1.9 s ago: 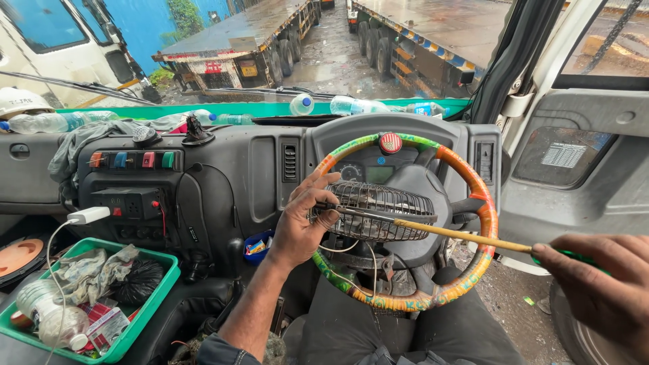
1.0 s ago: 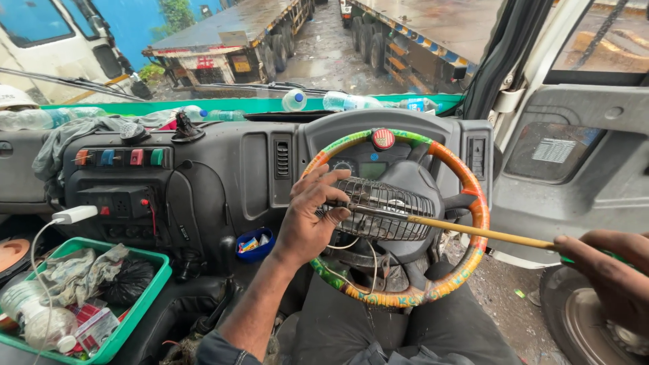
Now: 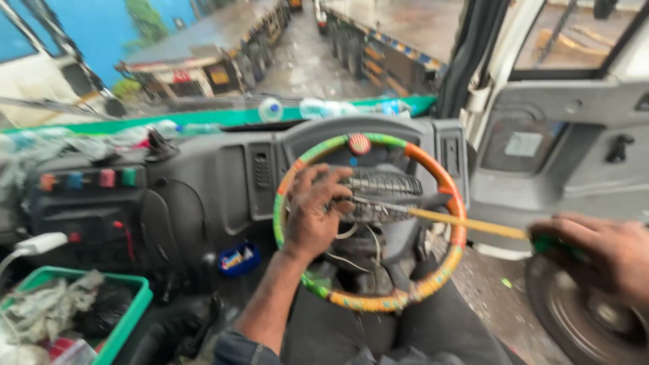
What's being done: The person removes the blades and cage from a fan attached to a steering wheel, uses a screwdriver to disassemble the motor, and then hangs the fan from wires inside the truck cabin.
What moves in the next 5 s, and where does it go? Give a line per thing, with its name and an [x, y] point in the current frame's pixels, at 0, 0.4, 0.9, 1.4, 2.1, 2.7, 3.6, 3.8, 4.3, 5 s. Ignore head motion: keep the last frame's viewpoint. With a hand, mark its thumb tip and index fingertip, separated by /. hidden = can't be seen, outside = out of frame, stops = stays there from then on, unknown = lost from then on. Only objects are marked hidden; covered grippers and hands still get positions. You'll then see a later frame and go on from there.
left hand: [354, 207]/[347, 195] [350, 206]/[346, 196] [350, 209]/[352, 182] [347, 207]/[347, 193] [346, 211]/[345, 195] [348, 212]/[349, 199] stops
right hand: [549, 261]/[535, 229] [532, 242]/[514, 221] [537, 241]/[520, 209] [536, 245]/[519, 232] [528, 254]/[523, 235] [539, 236]/[519, 212] [532, 248]/[516, 243] [528, 251]/[518, 238] [540, 247]/[520, 219] [536, 257]/[516, 223]

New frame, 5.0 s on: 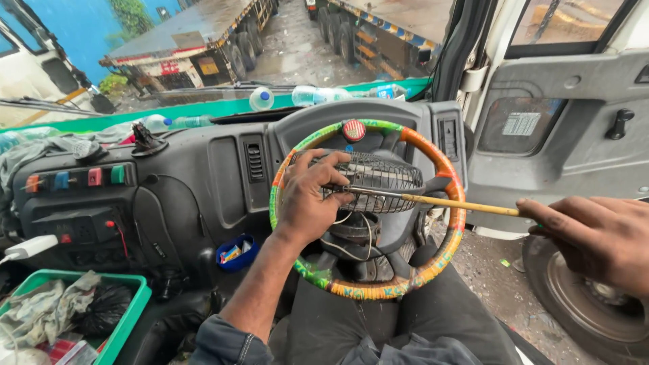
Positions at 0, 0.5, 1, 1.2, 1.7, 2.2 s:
small black wire-cage fan: [365, 187] [367, 176] [361, 213] [360, 219] [286, 254] outside
long screwdriver with yellow shaft and green handle: [462, 205] [470, 202] [436, 149] [427, 171] [372, 175] outside
left hand: [350, 199]/[342, 184] [352, 193]/[343, 177] [294, 182]/[282, 165] [298, 189]/[310, 183] [211, 275]/[210, 246] outside
right hand: [539, 233]/[519, 199] [539, 238]/[530, 210] [422, 187]/[422, 190] [418, 200]/[419, 208] [362, 245]/[365, 214] outside

